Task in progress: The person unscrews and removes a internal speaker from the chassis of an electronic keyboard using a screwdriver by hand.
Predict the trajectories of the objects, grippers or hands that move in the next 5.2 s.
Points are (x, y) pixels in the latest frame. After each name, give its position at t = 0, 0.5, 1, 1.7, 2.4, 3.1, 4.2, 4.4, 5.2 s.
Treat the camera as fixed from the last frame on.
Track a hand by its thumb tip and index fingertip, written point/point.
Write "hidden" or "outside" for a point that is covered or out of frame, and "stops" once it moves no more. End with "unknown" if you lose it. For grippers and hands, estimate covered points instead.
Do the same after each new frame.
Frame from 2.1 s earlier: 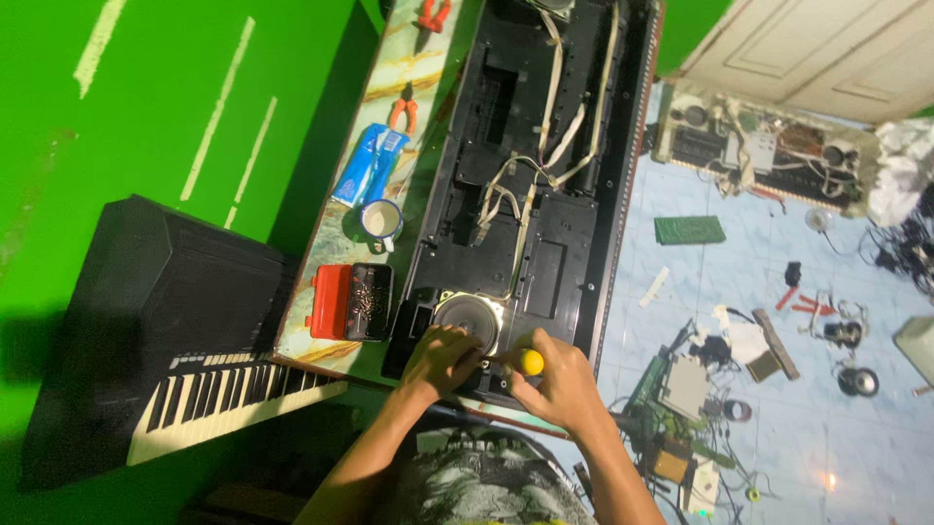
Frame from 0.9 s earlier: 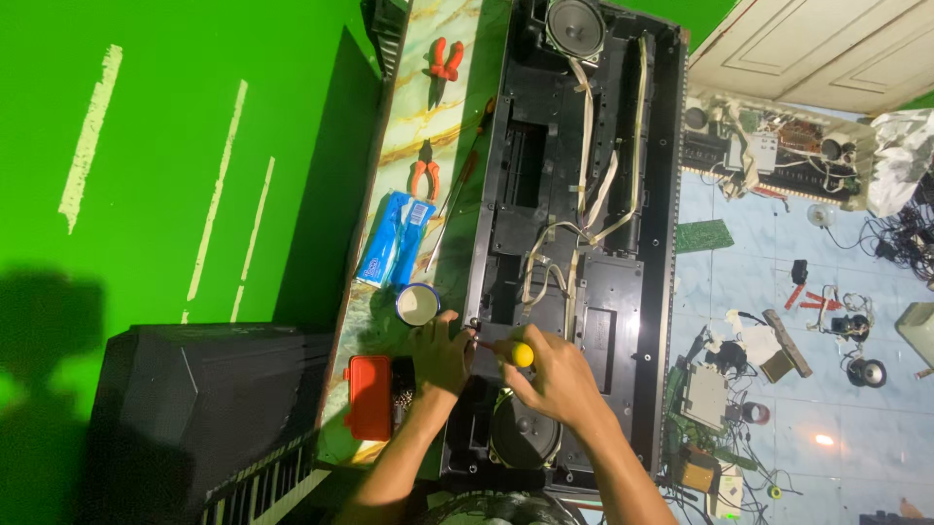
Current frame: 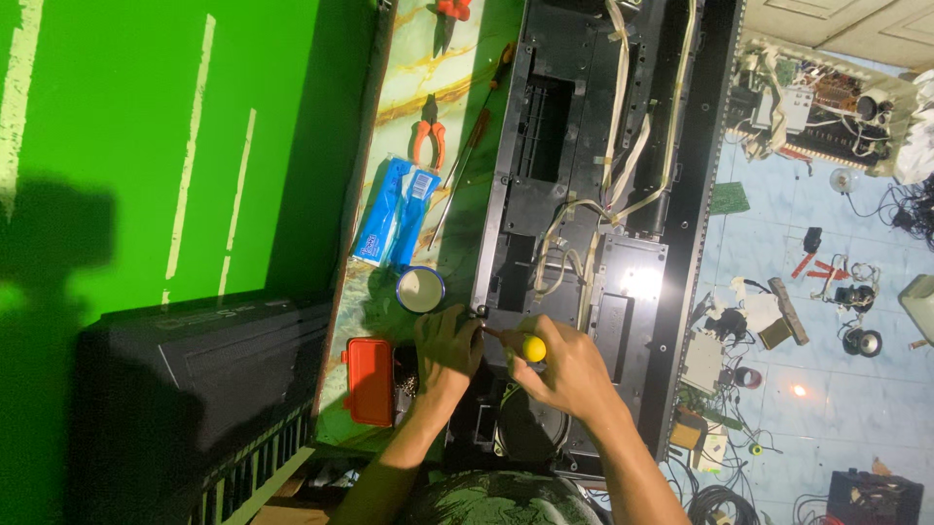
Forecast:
yellow-handled screwdriver: (527, 346) (525, 344) (525, 341) (513, 343) (506, 352) (488, 347) hidden hidden hidden
left hand: (479, 335)/(476, 319) (479, 336)/(476, 318) (480, 333)/(476, 318) (479, 332)/(476, 320) (480, 331)/(478, 318) (476, 325)/(476, 313) (482, 323)/(479, 311) (483, 322)/(477, 309) (483, 319)/(474, 296)
right hand: (512, 357)/(523, 332) (511, 356)/(521, 330) (512, 354)/(519, 328) (498, 353)/(515, 333) (493, 365)/(507, 342) (472, 354)/(504, 334) (479, 348)/(501, 332) stops

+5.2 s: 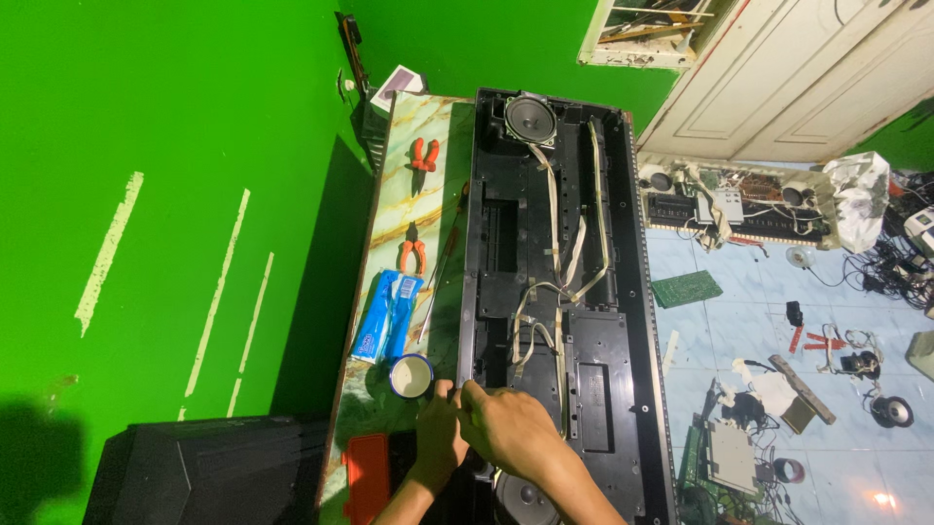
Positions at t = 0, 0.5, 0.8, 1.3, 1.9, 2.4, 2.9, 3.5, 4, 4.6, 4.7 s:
right hand: (463, 418)/(474, 404) (471, 417)/(472, 395) (473, 425)/(468, 404) (476, 415)/(480, 390) (465, 408)/(491, 393) (473, 419)/(472, 387) (458, 416)/(481, 400) (469, 418)/(478, 396) (453, 406)/(487, 401) (470, 419)/(479, 390) (473, 428)/(483, 397)

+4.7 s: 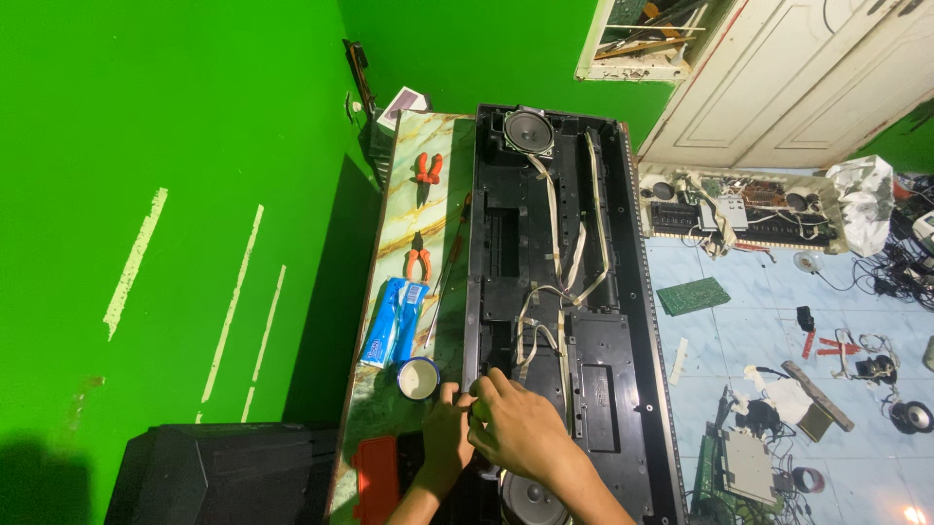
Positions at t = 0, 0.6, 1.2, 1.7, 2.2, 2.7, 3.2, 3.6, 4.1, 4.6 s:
right hand: (474, 428)/(483, 397) (470, 414)/(482, 396) (468, 411)/(500, 395) (484, 418)/(494, 405) (469, 412)/(485, 399) (479, 430)/(482, 403) (480, 407)/(487, 383) (476, 429)/(479, 387) (468, 404)/(488, 391) (468, 416)/(478, 391)

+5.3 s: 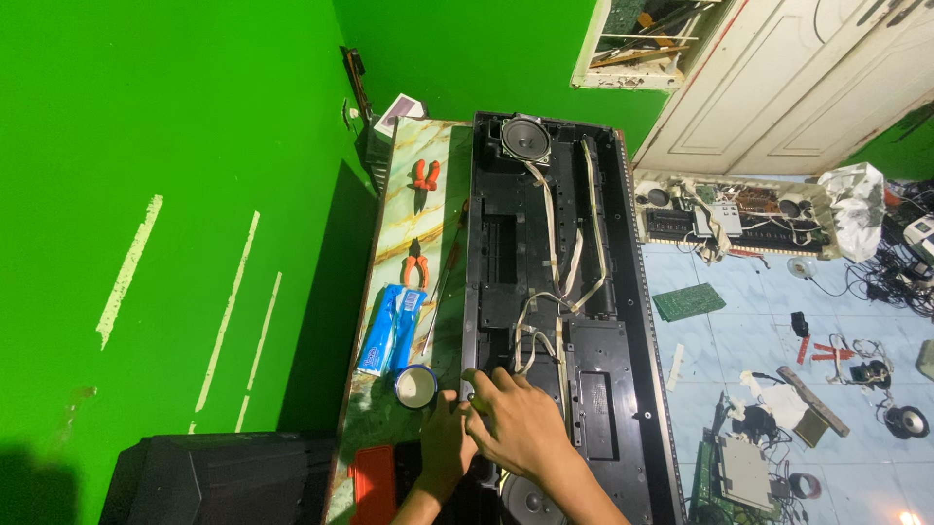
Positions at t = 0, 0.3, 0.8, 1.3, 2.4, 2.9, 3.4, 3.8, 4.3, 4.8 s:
right hand: (469, 411)/(473, 378) (466, 414)/(476, 402) (460, 416)/(487, 403) (460, 412)/(482, 390) (455, 407)/(480, 395) (456, 412)/(472, 393) (467, 406)/(485, 387) (464, 402)/(483, 387) (455, 413)/(482, 404) (457, 426)/(474, 402)

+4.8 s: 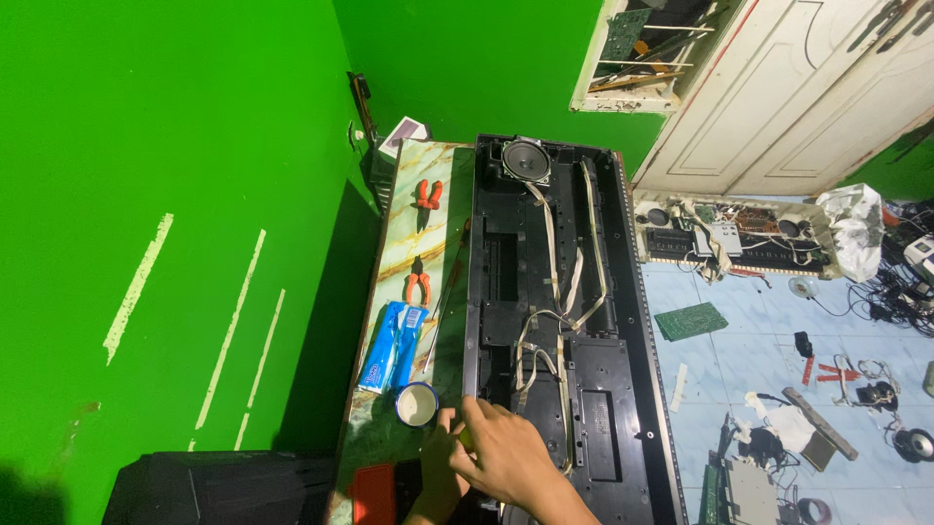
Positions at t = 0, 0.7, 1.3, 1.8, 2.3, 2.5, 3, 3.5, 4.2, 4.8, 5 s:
right hand: (456, 445)/(473, 421) (460, 432)/(480, 412) (472, 413)/(479, 399) (471, 442)/(482, 407) (472, 435)/(483, 407) (475, 446)/(484, 420) (466, 438)/(470, 409) (463, 431)/(487, 424) (457, 442)/(472, 421) (469, 446)/(482, 417) (475, 449)/(480, 418)

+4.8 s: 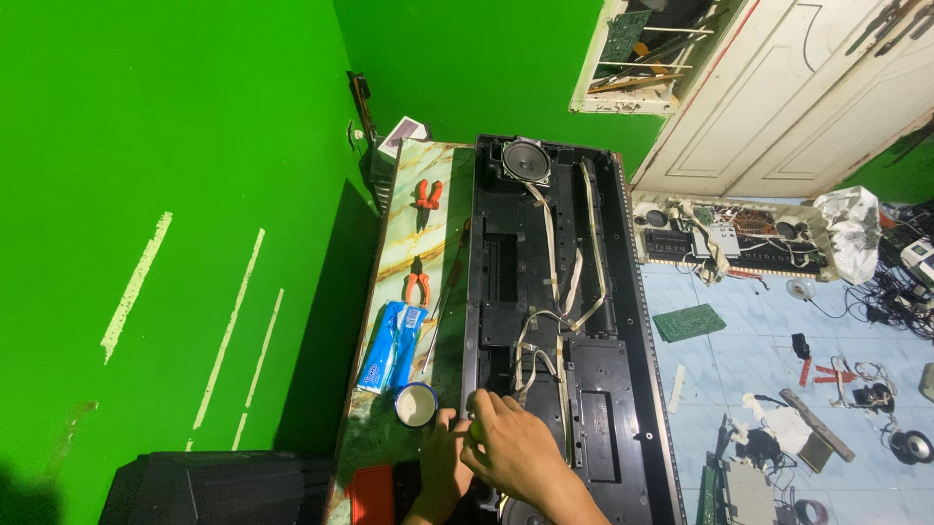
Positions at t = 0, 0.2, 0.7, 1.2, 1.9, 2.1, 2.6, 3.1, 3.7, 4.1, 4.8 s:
right hand: (469, 443)/(482, 414) (475, 445)/(481, 415) (466, 446)/(468, 411) (471, 441)/(481, 411) (468, 437)/(479, 412) (464, 424)/(488, 419) (470, 447)/(477, 415) (480, 434)/(486, 403) (473, 422)/(486, 415) (482, 435)/(476, 403) (470, 435)/(465, 382)

